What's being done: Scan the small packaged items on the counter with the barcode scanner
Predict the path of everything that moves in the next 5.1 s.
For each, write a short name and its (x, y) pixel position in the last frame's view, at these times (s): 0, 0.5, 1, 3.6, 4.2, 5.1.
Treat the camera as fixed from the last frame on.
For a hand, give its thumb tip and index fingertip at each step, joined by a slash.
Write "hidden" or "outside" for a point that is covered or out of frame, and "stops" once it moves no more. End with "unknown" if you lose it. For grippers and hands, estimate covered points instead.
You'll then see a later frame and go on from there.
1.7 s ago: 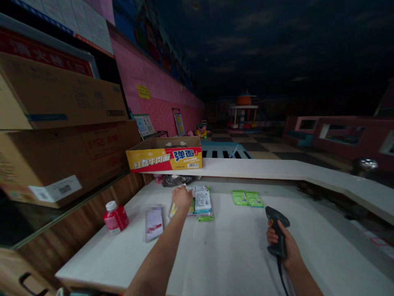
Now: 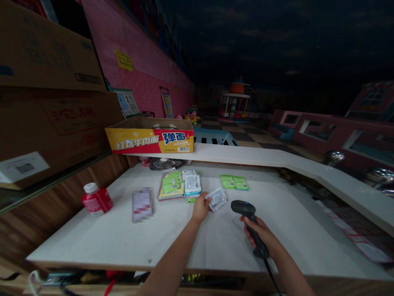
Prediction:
black barcode scanner: (249, 222) (250, 228) (254, 209) (258, 206) (258, 207) (258, 209)
white packet: (217, 199) (216, 199) (216, 198) hidden (241, 180) (241, 180)
white packet: (192, 183) (192, 183) (192, 183) (192, 183) (199, 189) (212, 199)
right hand: (243, 216)/(242, 220) (244, 228)/(245, 231) (253, 203)/(248, 208) (259, 200)/(253, 202) (258, 203)/(254, 204) (258, 203)/(253, 205)

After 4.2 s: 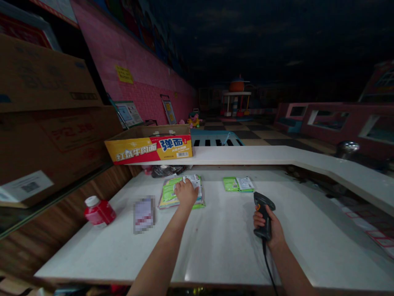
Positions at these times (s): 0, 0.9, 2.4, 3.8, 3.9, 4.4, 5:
black barcode scanner: (264, 211) (264, 213) (247, 236) (262, 213) (261, 213) (262, 215) (263, 218)
white packet: (201, 194) (214, 205) (216, 208) (232, 181) stops
left hand: (196, 188)/(189, 183) (214, 206)/(212, 205) (213, 206)/(214, 204) (229, 182)/(227, 182) (228, 183)/(226, 185) (217, 182)/(216, 178) (173, 193)/(161, 196)
right hand: (264, 207)/(260, 208) (263, 207)/(259, 209) (240, 237)/(245, 240) (262, 205)/(255, 210) (262, 205)/(255, 210) (262, 208)/(257, 212) (262, 212)/(258, 214)

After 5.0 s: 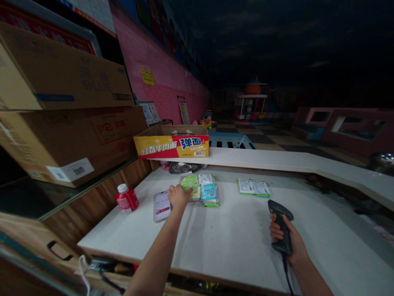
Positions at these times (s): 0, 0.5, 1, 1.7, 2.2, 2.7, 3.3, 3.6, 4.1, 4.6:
black barcode scanner: (281, 222) (280, 221) (281, 221) (273, 239) (278, 221) (284, 216) (281, 215) (282, 214) (282, 215) (281, 218)
green packet: (188, 187) (193, 178) (232, 195) (231, 195) (233, 196) (241, 196) (259, 181) (259, 182) stops
left hand: (190, 187)/(179, 189) (191, 180)/(189, 181) (229, 199)/(226, 200) (229, 198)/(226, 201) (230, 200)/(229, 201) (237, 196)/(234, 199) (258, 183)/(257, 182) (255, 185)/(254, 185) (258, 191)/(257, 185) (224, 177)/(224, 174)
right hand: (280, 216)/(275, 218) (280, 215)/(275, 217) (280, 214)/(272, 216) (264, 232)/(265, 238) (275, 212)/(270, 217) (286, 211)/(279, 212) (283, 208)/(277, 212) (283, 207)/(277, 211) (282, 208)/(277, 211) (282, 211)/(277, 213)

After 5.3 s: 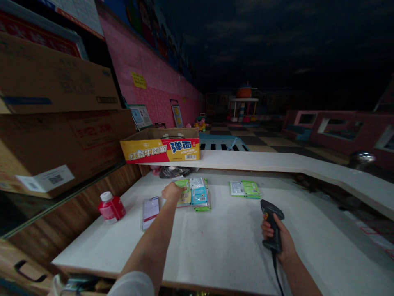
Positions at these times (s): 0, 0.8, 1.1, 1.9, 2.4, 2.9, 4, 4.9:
black barcode scanner: (272, 222) (272, 221) (269, 224) (264, 245) (270, 221) stops
green packet: (182, 185) (223, 202) (220, 203) (220, 203) (223, 201) (234, 182) (236, 185) (236, 185)
left hand: (186, 189)/(175, 188) (220, 208)/(219, 208) (216, 209)/(218, 208) (217, 209)/(218, 208) (219, 206)/(219, 206) (229, 185)/(230, 184) (202, 181)/(199, 180) (193, 179)/(191, 179)
right hand: (270, 214)/(268, 217) (271, 214)/(267, 217) (265, 216)/(261, 220) (257, 239)/(256, 244) (271, 213)/(265, 217) stops

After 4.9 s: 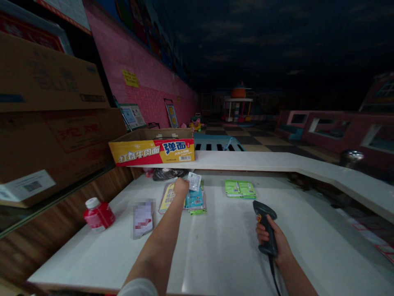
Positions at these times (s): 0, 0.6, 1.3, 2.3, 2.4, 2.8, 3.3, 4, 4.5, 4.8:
black barcode scanner: (266, 223) (267, 223) (259, 230) (253, 239) (259, 230) (267, 225) (267, 222) stops
white packet: (195, 181) (226, 205) (219, 203) (219, 203) (218, 203) (225, 205) (240, 188) (245, 183) stops
left hand: (188, 182)/(186, 182) (223, 208)/(220, 208) (224, 211)/(222, 207) (224, 210)/(221, 206) (224, 210)/(220, 206) (223, 209)/(217, 210) (238, 188)/(232, 189) (240, 184)/(240, 183) (247, 192)/(247, 184) (247, 193)/(246, 184)
right hand: (265, 216)/(260, 219) (266, 215)/(262, 218) (256, 222)/(248, 223) (251, 225)/(244, 233) (256, 219)/(250, 227) (266, 216)/(261, 221) (267, 214)/(261, 217) stops

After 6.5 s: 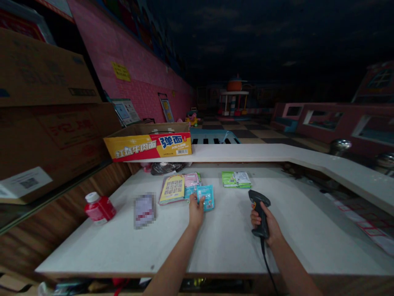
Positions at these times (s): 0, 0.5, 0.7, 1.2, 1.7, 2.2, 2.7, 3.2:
black barcode scanner: (260, 210) (247, 228) (247, 238) (247, 231) (255, 208) stops
blue packet: (206, 197) (204, 198) (204, 198) (205, 199) (210, 198) (226, 175) (228, 176) (229, 177)
left hand: (203, 195)/(199, 198) (202, 197)/(199, 199) (202, 197)/(199, 199) (202, 197)/(199, 198) (207, 198)/(204, 196) (222, 176)/(220, 176) (225, 177)/(226, 180) (209, 172)/(207, 169)
right hand: (259, 203)/(255, 206) (241, 224)/(239, 227) (241, 232)/(240, 238) (242, 224)/(240, 229) (254, 200)/(250, 205) stops

